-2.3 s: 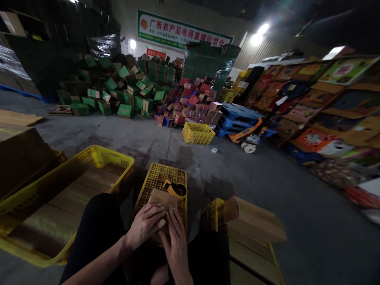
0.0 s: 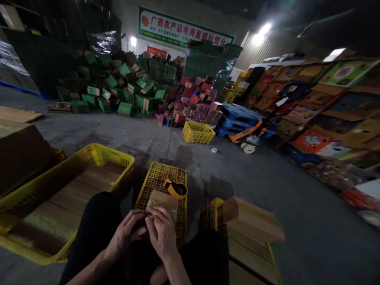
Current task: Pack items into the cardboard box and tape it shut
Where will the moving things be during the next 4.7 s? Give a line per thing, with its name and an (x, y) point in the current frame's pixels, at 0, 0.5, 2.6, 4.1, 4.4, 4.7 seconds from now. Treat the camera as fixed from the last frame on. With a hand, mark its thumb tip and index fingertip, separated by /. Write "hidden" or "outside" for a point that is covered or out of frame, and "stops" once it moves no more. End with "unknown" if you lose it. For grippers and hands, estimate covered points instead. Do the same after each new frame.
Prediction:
left hand: (144, 228)/(147, 216) (148, 228)/(150, 206) (168, 219)/(174, 210) (155, 217)/(161, 203) (161, 219)/(163, 203) (161, 223)/(163, 202)
right hand: (150, 217)/(145, 216) (150, 219)/(145, 216) (193, 218)/(169, 217) (170, 215)/(173, 203) (167, 216)/(172, 204) (170, 214)/(172, 203)

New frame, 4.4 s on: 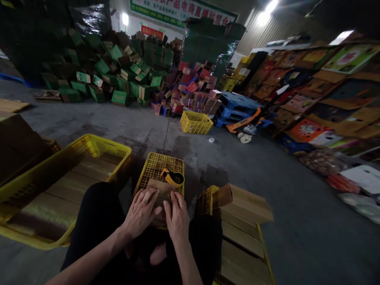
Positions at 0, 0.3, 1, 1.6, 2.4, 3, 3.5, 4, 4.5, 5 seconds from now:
left hand: (159, 206)/(161, 191) (159, 210)/(161, 191) (152, 215)/(152, 190) (154, 211)/(154, 188) (150, 215)/(153, 192) (151, 218)/(153, 190) (154, 216)/(161, 200) (151, 216)/(161, 196) stops
right hand: (165, 203)/(170, 192) (168, 201)/(170, 191) (169, 201)/(170, 190) (166, 200)/(164, 190) (148, 214)/(149, 199) (167, 218)/(169, 202) (161, 211)/(173, 194) (161, 219)/(171, 202) (160, 220)/(166, 203) (151, 213)/(162, 194)

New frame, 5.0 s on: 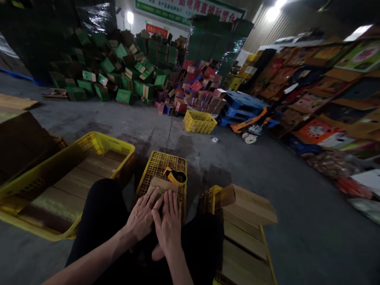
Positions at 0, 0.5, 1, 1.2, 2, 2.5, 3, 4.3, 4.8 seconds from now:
left hand: (154, 211)/(165, 194) (148, 212)/(160, 191) (150, 216)/(155, 197) (147, 220)/(151, 202) (147, 216)/(151, 204) (145, 218)/(150, 204) (145, 214)/(152, 199) (151, 219)/(154, 200) (159, 221)/(163, 200)
right hand: (154, 210)/(166, 192) (154, 212)/(166, 193) (153, 213)/(166, 193) (153, 213)/(166, 193) (144, 195)/(151, 183) (140, 209)/(149, 190) (163, 222)/(170, 203) (172, 213)/(173, 201) (170, 208)/(174, 193)

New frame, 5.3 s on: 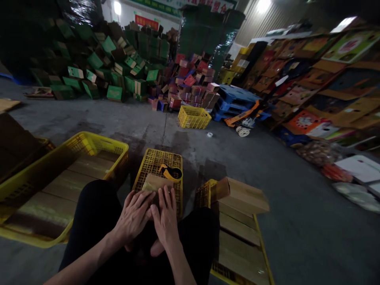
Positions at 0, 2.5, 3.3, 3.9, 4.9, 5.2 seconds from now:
small taped brown cardboard box: (156, 196) (145, 195) (156, 202) stops
left hand: (150, 208)/(156, 194) (124, 189)/(124, 179) (144, 211)/(142, 195) (147, 215)/(155, 201) (150, 208)/(156, 195) (145, 201)/(146, 188)
right hand: (153, 206)/(161, 188) (164, 212)/(172, 199) (160, 214)/(173, 204) (149, 215)/(155, 202) (149, 202)/(156, 193) (162, 204)/(169, 194)

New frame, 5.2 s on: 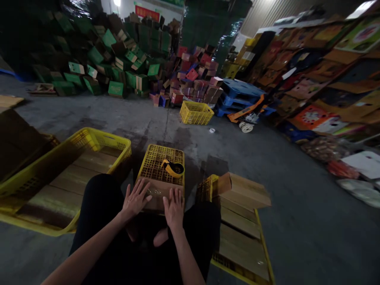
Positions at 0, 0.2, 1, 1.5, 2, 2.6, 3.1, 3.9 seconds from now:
left hand: (149, 195)/(149, 183) (146, 194)/(145, 181) (148, 216)/(157, 203) (141, 207)/(145, 193) (139, 208)/(144, 191) (145, 198)/(148, 186) (136, 196)/(143, 184) (142, 197)/(138, 181)
right hand: (165, 198)/(172, 189) (172, 200)/(179, 190) (152, 211)/(162, 200) (144, 212)/(153, 198) (147, 209)/(153, 194) (149, 203)/(158, 190) (143, 200)/(143, 184) (171, 203)/(179, 191)

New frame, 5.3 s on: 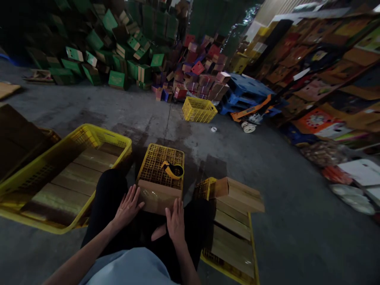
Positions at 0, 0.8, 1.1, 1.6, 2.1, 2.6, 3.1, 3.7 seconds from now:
left hand: (142, 201)/(140, 187) (154, 204)/(160, 193) (152, 208)/(158, 196) (146, 219)/(156, 208) (136, 212)/(144, 199) (143, 202)/(145, 189) (145, 201)/(143, 187) (153, 216)/(155, 201)
right hand: (167, 210)/(176, 198) (152, 202)/(160, 191) (154, 209)/(160, 196) (148, 220)/(155, 205) (140, 214)/(145, 198) (148, 209)/(153, 196) (170, 207)/(178, 196) (161, 218)/(170, 206)

